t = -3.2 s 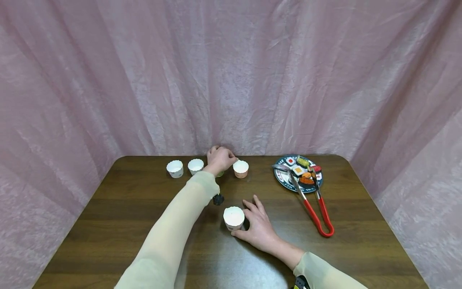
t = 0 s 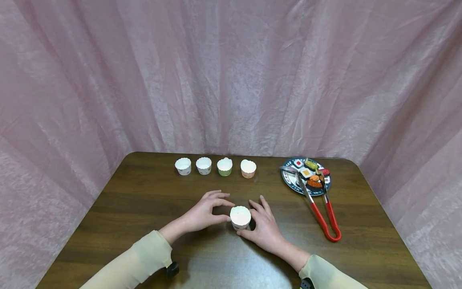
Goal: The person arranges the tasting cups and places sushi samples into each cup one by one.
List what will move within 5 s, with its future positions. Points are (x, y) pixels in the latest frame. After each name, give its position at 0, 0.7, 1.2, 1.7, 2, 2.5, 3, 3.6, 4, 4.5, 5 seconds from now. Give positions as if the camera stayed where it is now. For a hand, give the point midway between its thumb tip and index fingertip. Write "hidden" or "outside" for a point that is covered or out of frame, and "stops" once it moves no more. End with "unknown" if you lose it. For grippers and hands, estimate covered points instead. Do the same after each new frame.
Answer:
green paper cup: (240, 216) (240, 215) (240, 214) (240, 213) (239, 213) (239, 212) (239, 212) (238, 213) (233, 203) (198, 179) (178, 180)
left hand: (230, 211) (231, 211) (231, 210) (231, 210) (231, 209) (231, 208) (230, 206) (229, 206) (222, 197) (188, 178) (169, 178)
right hand: (239, 223) (238, 222) (238, 220) (235, 216) (235, 216) (234, 215) (234, 214) (234, 218) (234, 221) (237, 224) (238, 223)

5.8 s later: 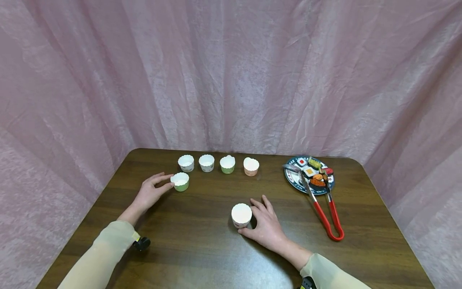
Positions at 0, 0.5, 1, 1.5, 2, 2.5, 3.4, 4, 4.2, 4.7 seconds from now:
left hand: (171, 179) (167, 173) (181, 172) (205, 180) (229, 203) (240, 210) (241, 213) (240, 212) (240, 211) (238, 205)

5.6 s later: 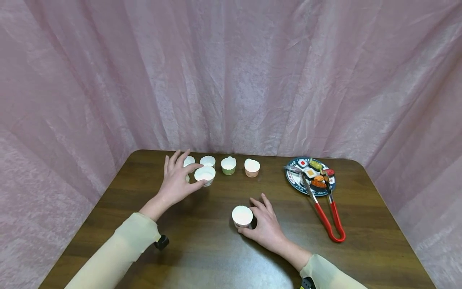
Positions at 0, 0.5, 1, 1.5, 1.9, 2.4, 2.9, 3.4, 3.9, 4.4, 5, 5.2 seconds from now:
left hand: (203, 174) (203, 178) (203, 180) (203, 176) (218, 181) (230, 195) (236, 208) (240, 215) stops

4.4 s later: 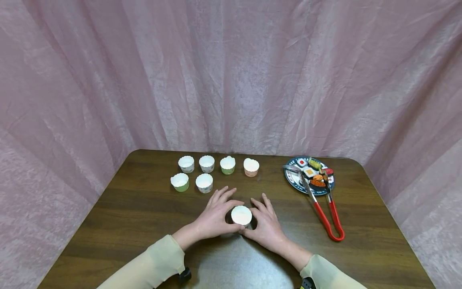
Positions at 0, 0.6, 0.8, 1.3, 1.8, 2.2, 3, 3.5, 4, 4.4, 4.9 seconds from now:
white patterned paper cup: (241, 215) (241, 214) (242, 214) (237, 197) (222, 170) (228, 182) (228, 184) stops
white patterned paper cup: (243, 224) (243, 224) (243, 224) (243, 224) (243, 224) (243, 224) (243, 224) (243, 224) (243, 224) (243, 224) (240, 214)
left hand: (241, 214) (242, 215) (242, 213) (237, 196) (223, 169) (228, 179) (228, 182) (227, 181) (221, 166) (215, 178) (211, 201)

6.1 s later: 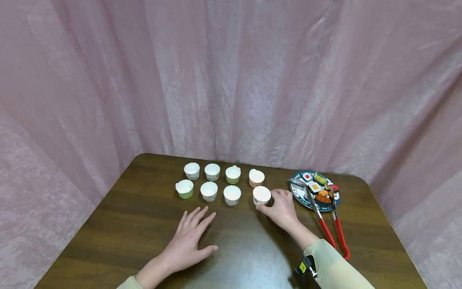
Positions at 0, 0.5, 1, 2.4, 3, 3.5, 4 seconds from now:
right hand: (259, 201) (257, 202) (257, 203) (323, 223) (331, 220) (330, 223) (326, 224)

